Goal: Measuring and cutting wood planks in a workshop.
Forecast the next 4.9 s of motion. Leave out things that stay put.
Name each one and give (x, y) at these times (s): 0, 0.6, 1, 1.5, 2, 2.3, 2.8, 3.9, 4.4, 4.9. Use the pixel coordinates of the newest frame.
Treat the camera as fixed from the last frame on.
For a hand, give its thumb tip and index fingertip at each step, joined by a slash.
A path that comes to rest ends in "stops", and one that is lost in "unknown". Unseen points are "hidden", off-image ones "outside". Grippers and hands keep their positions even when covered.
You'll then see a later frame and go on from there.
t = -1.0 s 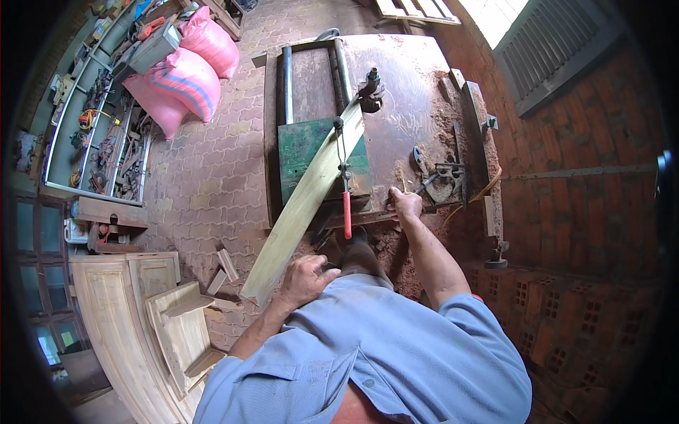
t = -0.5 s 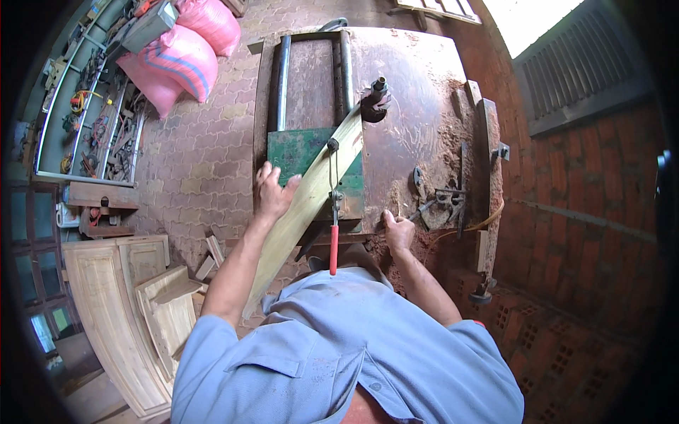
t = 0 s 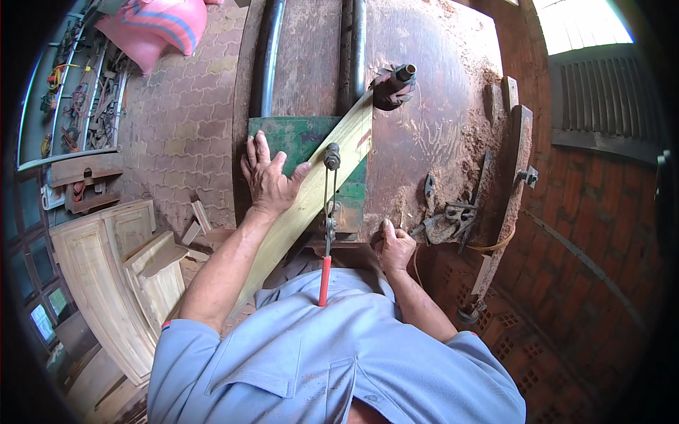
long pale wooden plank: (304, 198) (303, 199) (294, 199) (282, 199) (282, 199) (282, 199) (282, 199) (297, 203) (297, 207) (306, 200)
left hand: (312, 169)/(280, 156) (313, 170)/(280, 157) (311, 167)/(279, 150) (279, 201)/(256, 188) (213, 234)/(204, 228) (222, 218)/(215, 215) (299, 168)/(277, 152) (305, 178)/(296, 172) (304, 178)/(294, 174) (300, 180)/(287, 183)
right hand: (386, 222)/(383, 235) (386, 222)/(383, 238) (385, 218)/(380, 233) (376, 209)/(378, 217) (379, 202)/(385, 211) (379, 203)/(389, 211) (379, 213)/(391, 223) (349, 144)/(365, 140) (352, 146)/(370, 139) (348, 151)/(369, 143)

